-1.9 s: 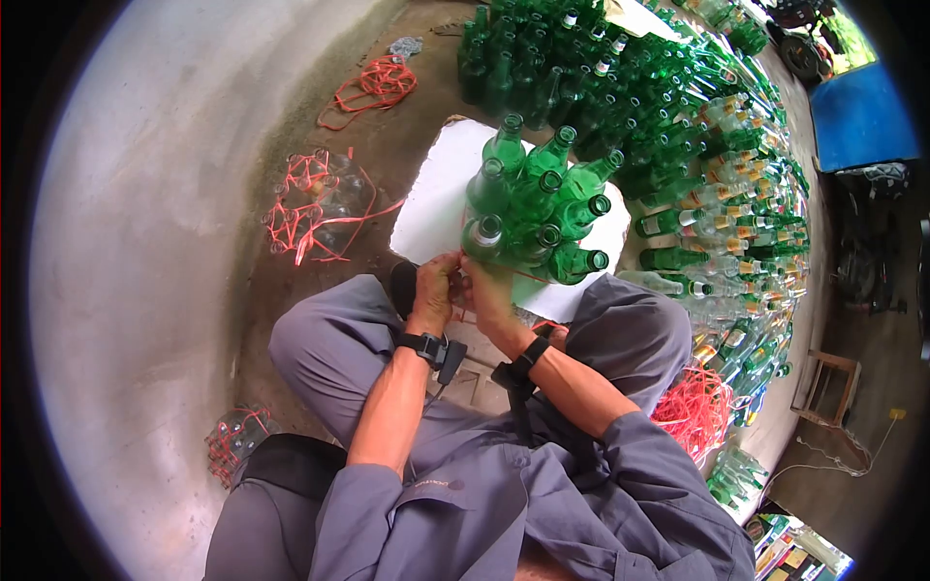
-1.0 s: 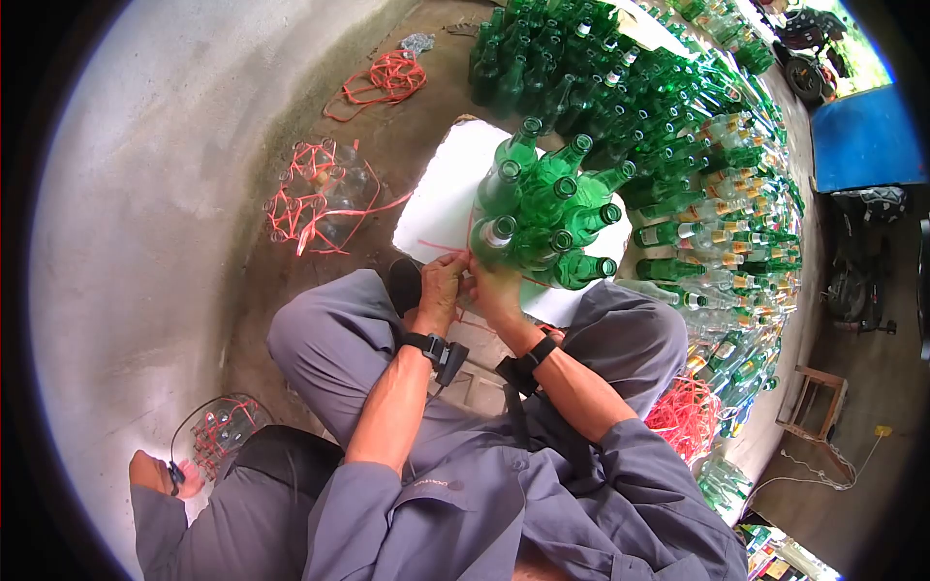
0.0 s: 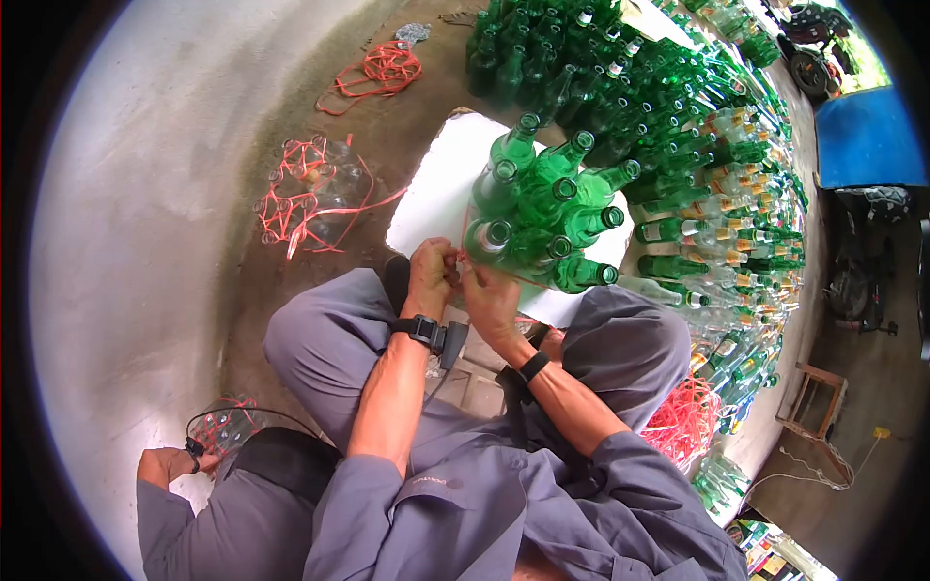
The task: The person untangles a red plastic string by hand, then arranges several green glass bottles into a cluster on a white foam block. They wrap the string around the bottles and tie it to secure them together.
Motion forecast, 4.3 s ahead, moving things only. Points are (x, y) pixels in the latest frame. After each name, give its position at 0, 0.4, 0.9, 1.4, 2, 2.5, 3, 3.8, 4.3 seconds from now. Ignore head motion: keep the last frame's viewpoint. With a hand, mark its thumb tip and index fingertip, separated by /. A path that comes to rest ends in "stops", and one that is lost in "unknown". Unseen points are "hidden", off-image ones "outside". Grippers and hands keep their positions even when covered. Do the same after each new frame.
red plastic string: (461, 259) (461, 251) (458, 253) (458, 251) (460, 251) (462, 270) (436, 293) (452, 294) (461, 258)
left hand: (451, 248)/(448, 239) (450, 237)/(448, 232) (444, 241)/(442, 235) (448, 236)/(445, 229) (445, 242)/(444, 236) (450, 276)/(451, 269) (427, 306)/(431, 291) (471, 312)/(479, 321) (478, 262)/(483, 265)
right hand: (469, 265)/(467, 269) (477, 266)/(473, 257) (471, 259)/(464, 278) (470, 261)/(464, 282) (471, 274)/(463, 286) (467, 287)/(448, 300) (460, 273)/(450, 279) (458, 280)/(458, 280) (463, 246)/(474, 241)

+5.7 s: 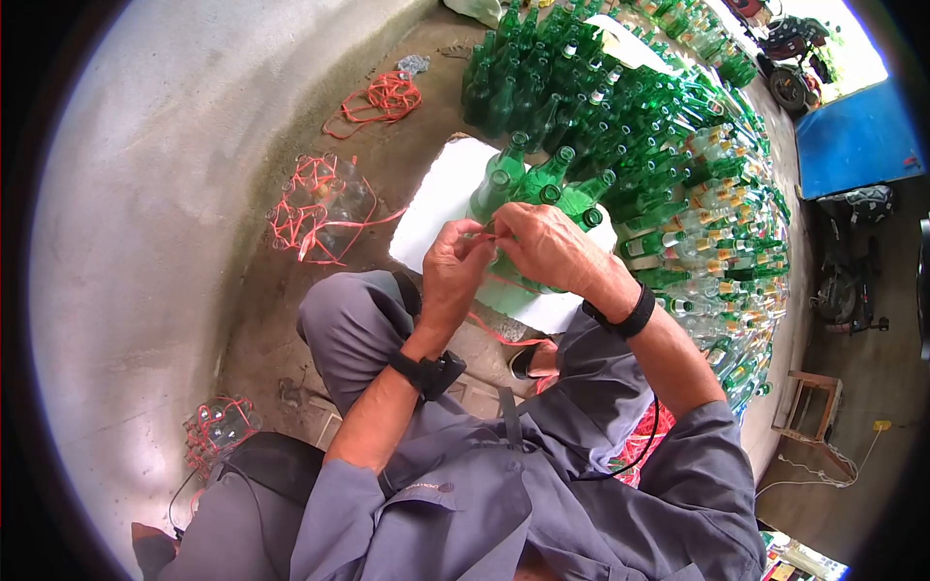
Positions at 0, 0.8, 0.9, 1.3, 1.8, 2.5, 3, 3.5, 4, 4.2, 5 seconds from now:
red plastic string: (485, 235) (480, 238) (475, 242) (493, 254) (461, 236) (491, 276) (495, 276) (454, 227) (613, 230) (632, 213) (624, 221)
left hand: (491, 243)/(484, 230) (471, 249)/(473, 242) (459, 246)/(461, 237) (485, 254)/(488, 246) (441, 227)/(434, 218) (489, 291)/(494, 283) (446, 288)/(453, 275) (288, 180)/(285, 182) (580, 140)/(572, 143) (609, 138)/(601, 140) (607, 149)/(600, 147)
right hand: (502, 243)/(509, 232) (494, 245)/(502, 223) (491, 244)/(498, 225) (494, 247)/(501, 237) (495, 243)/(498, 229) (497, 254)/(492, 223) (520, 276)/(520, 279) (548, 261)/(528, 274) (598, 266)/(572, 269) (616, 260)/(589, 266) (628, 253)/(612, 257)

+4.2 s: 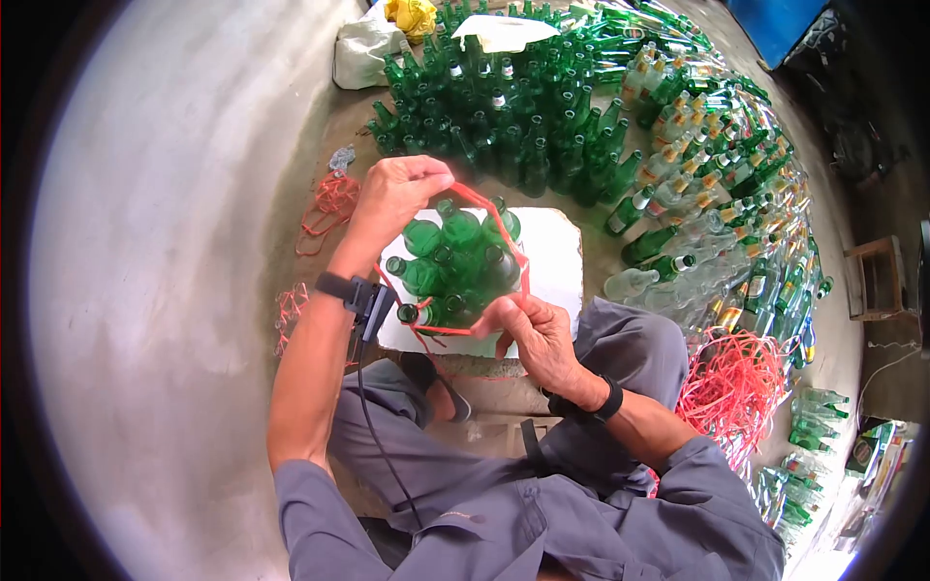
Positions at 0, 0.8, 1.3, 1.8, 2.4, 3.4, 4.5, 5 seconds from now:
red plastic string: (509, 240) (532, 237) (528, 245) (525, 249) (517, 261) (471, 320) (442, 321) (448, 320)
left hand: (449, 179)/(447, 183) (481, 174)/(477, 175) (428, 192)/(420, 191) (391, 228)/(390, 234) (393, 291)/(396, 280) (432, 323)/(416, 306) (426, 325)/(415, 310) (429, 323)/(419, 313)
right hand: (505, 301)/(485, 317) (549, 268)/(532, 281) (538, 273)/(530, 283) (531, 273)/(524, 279) (517, 280)/(513, 284) (522, 252)/(519, 248) (391, 270)/(411, 269) (395, 277)/(401, 273)

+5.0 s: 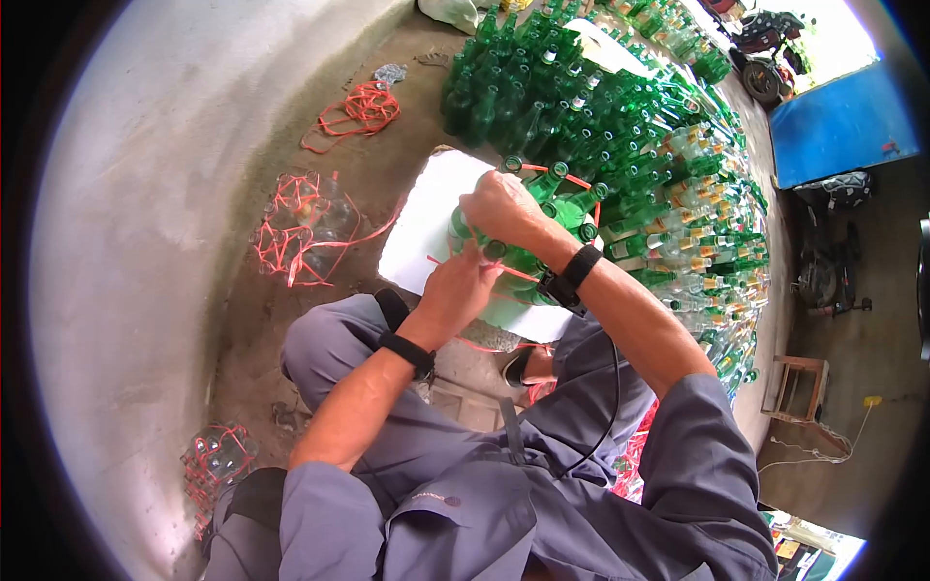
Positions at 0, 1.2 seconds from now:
red plastic string: (514, 273) (533, 279)
right hand: (476, 209)/(482, 208) (591, 248)/(601, 232)

